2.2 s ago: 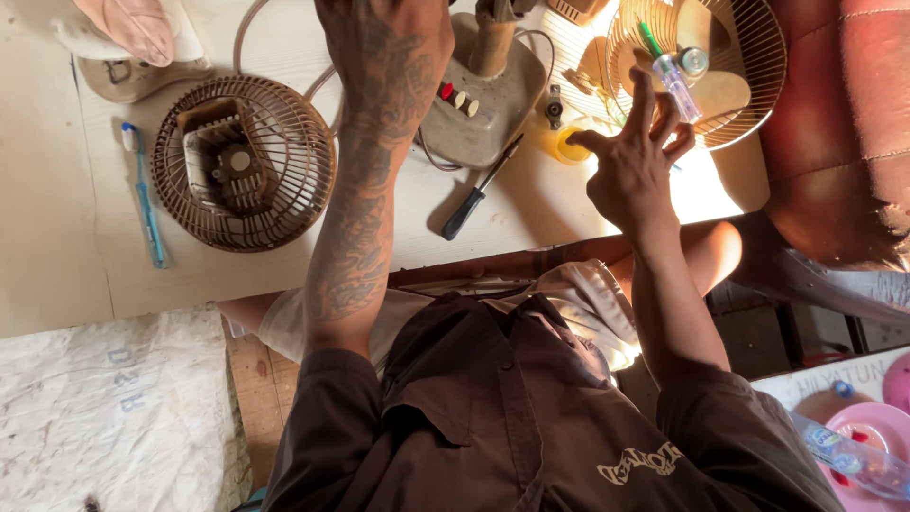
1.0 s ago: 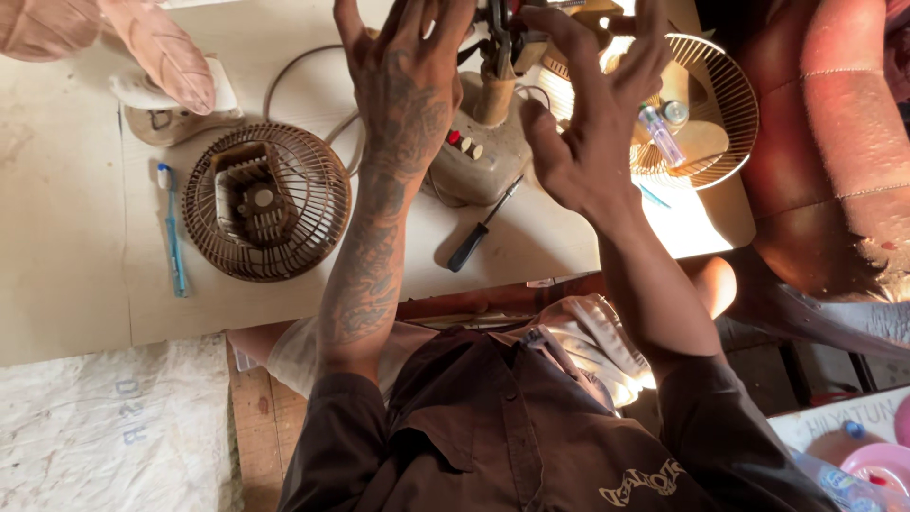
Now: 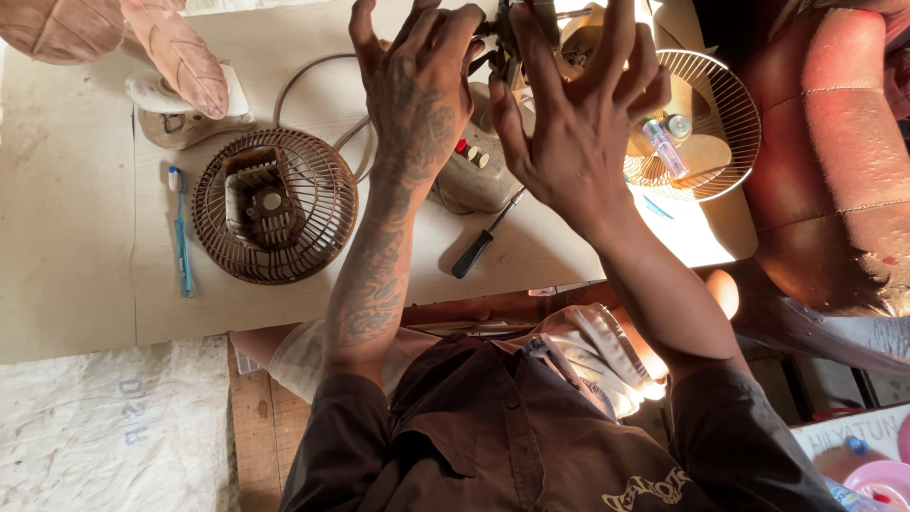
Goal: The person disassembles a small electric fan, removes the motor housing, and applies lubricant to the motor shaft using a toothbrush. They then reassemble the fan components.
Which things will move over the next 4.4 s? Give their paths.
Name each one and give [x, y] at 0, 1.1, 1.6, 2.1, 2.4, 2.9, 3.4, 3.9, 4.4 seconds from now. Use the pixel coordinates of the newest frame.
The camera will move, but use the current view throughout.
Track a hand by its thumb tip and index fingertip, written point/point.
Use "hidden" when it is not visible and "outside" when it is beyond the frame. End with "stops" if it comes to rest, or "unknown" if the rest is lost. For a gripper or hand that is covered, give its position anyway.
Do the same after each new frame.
left hand: [465, 42]/[476, 25] [466, 28]/[464, 5] [452, 29]/[462, 16] [445, 36]/[457, 3] [438, 35]/[455, 10] [437, 30]/[454, 6] [440, 29]/[451, 11] [445, 28]/[450, 4] [448, 24]/[444, 7]
right hand: [500, 86]/[523, 13] [552, 68]/outside [514, 59]/outside [513, 114]/[539, 40] [505, 118]/[521, 34] [503, 128]/[515, 52] stops

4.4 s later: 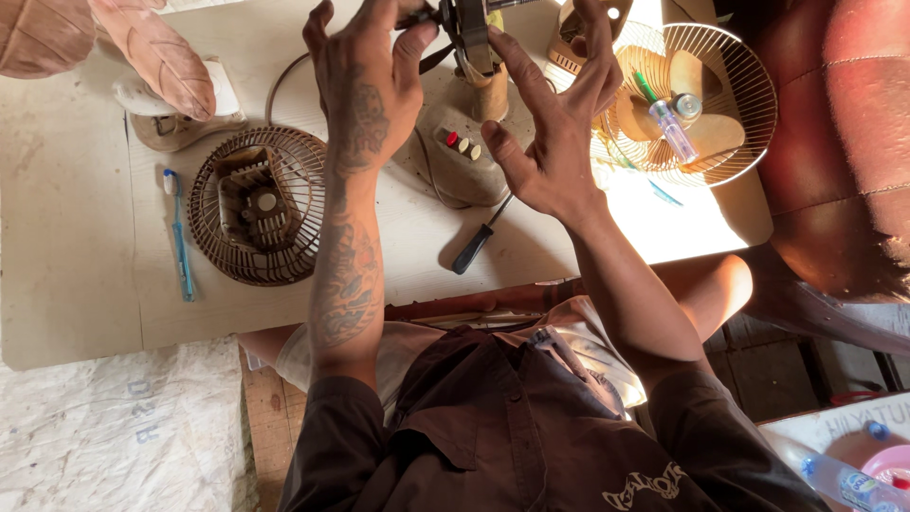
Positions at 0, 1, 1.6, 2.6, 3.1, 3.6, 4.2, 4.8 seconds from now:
left hand: [427, 16]/outside [425, 13]/[429, 6] [437, 30]/[410, 2] [430, 45]/[416, 4] [443, 216]/[433, 210] [584, 221]/[565, 160] [587, 221]/[570, 156] [576, 225]/[565, 169]
right hand: [485, 125]/[497, 41] [500, 116]/[501, 41] [519, 116]/[511, 49] [498, 76]/outside [633, 142]/[630, 124] [624, 228]/[641, 217] [641, 203]/[663, 200] [583, 220]/[597, 188]

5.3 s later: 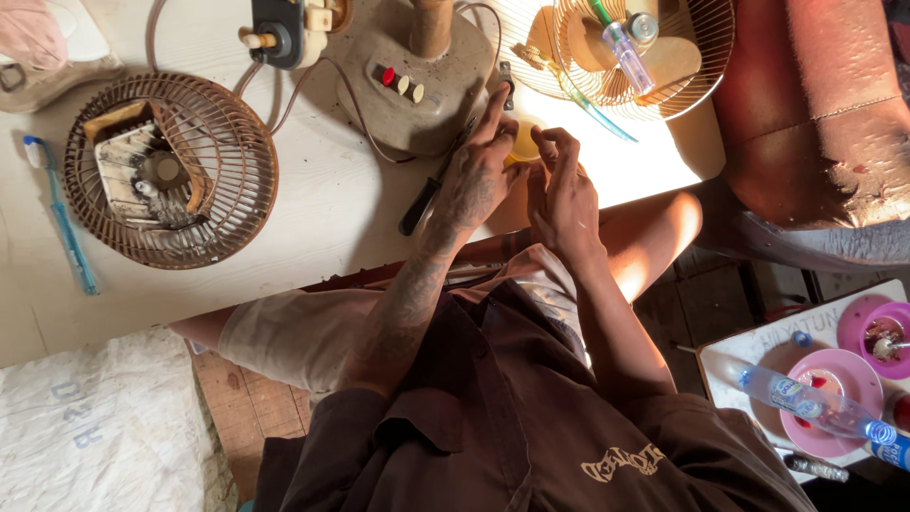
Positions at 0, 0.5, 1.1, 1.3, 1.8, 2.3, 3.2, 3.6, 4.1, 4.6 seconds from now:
small tub of yellow grease: [523, 141] [526, 143] [532, 136] [532, 132] [527, 140] outside outside outside stops
left hand: [519, 158]/[514, 131] [517, 155]/[523, 108] [525, 151]/[524, 98] [527, 153]/[522, 92] [518, 179]/[503, 104] [522, 179]/[518, 113] [548, 177]/[547, 127] [547, 168]/[541, 123] [544, 165]/[538, 121] [519, 189]/[511, 146]
right hand: [535, 168]/[552, 134] [524, 166]/[548, 131] [527, 148]/[550, 112] [528, 147]/[553, 100] [515, 162]/[533, 64] [564, 34]/outside outside outside unknown

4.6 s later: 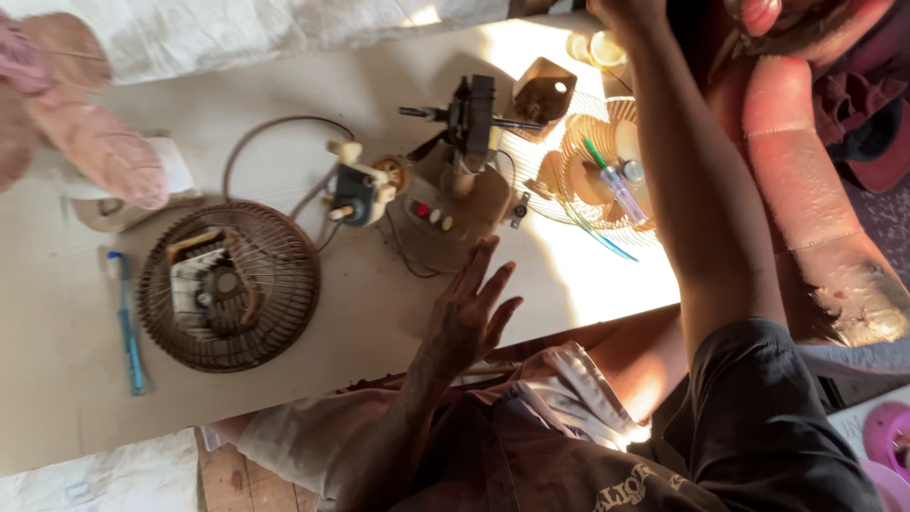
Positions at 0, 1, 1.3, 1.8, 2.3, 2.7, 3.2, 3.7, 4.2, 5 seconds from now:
small fan body with exposed motor and push-button base: [462, 174] [462, 174] [462, 174] [462, 174] [467, 198] stops
small metal bearing bracket: [519, 210] [519, 210] [519, 210] [519, 210] [519, 210] [519, 210] [533, 224] [507, 291] [478, 278] [555, 164]
left hand: [518, 301]/[510, 266] [520, 282]/[512, 246] [516, 275]/[509, 239] [453, 213]/[419, 173] [441, 151]/[425, 103] [474, 262]/[472, 242] [480, 290]/[480, 273] [493, 300]/[493, 282] [470, 297]/[468, 281] [425, 224]/[428, 211]
right hand: outside outside outside [533, 176]/[505, 101] [465, 180]/[492, 114] [536, 208]/[536, 202] [524, 221]/[527, 209] [530, 284]/[524, 271] [472, 319]/[489, 267] [528, 210]/[629, 138]

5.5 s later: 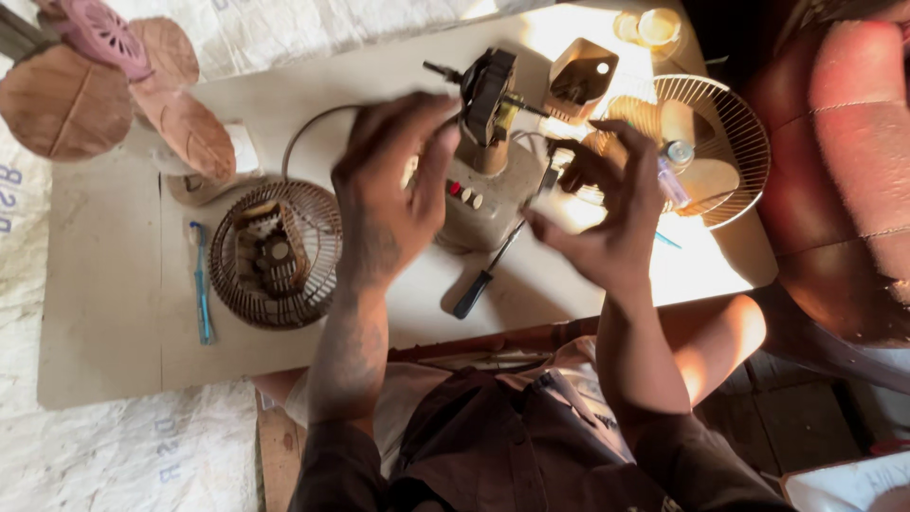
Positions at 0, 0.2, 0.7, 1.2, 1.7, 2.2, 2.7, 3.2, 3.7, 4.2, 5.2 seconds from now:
small metal bearing bracket: [549, 178] [564, 143] [556, 101] [550, 111] [531, 100] [513, 101] [511, 104] [514, 100] [521, 99] [532, 89] hidden
beige plastic motor housing cover: [582, 80] [582, 80] [582, 80] [582, 80] [582, 80] [582, 80] [582, 80] [582, 80] [582, 80] [582, 80] [568, 150]
left hand: [445, 124]/[451, 96] [425, 105]/[427, 65] [455, 106]/[420, 49] [469, 114]/[466, 63] [475, 113]/[474, 64] [472, 111]/[461, 59] [474, 126]/[427, 45] [477, 122]/[433, 50] [429, 101]/[405, 58] [456, 263]/[455, 250] [491, 270]/[489, 254]
right hand: [525, 205]/[611, 126] [528, 178]/[633, 102] [519, 139]/[617, 64] [521, 149]/[605, 73] [505, 143]/[580, 57] [478, 136]/[558, 49] [480, 135]/[560, 56] [482, 138]/[569, 54] [500, 146]/[597, 67] [606, 138]/[625, 137] [583, 177]/[578, 169]

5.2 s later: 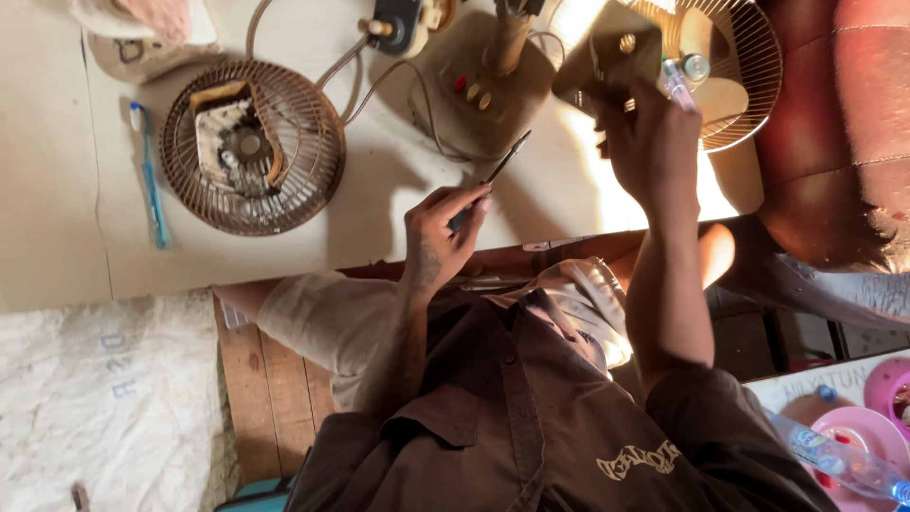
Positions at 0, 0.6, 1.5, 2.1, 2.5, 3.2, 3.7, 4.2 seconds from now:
small fan body with exposed motor and push-button base: [500, 54] [500, 54] [500, 54] [500, 54] [500, 54] [486, 40] [491, 55] [492, 60]
beige plastic motor housing cover: [609, 64] [400, 178] [384, 164] [382, 151] stops
grey and cream oscillation gearbox: [402, 21] [402, 21] [402, 21] [402, 21] [402, 21] [371, 17] [457, 52] [458, 58]
left hand: [485, 203]/[484, 185] [435, 222]/[352, 153] [421, 207]/[326, 155] [555, 280]/[558, 194] [585, 229]/[570, 125] [400, 55]/[350, 2] [463, 102]/[423, 63] [421, 121]/[391, 108]
right hand: [603, 100]/[598, 90] [451, 229]/[434, 204] [468, 199]/[481, 192] [584, 162]/[489, 134] [632, 217]/[541, 184] [480, 55]/outside [501, 25]/[515, 0] [499, 31]/outside

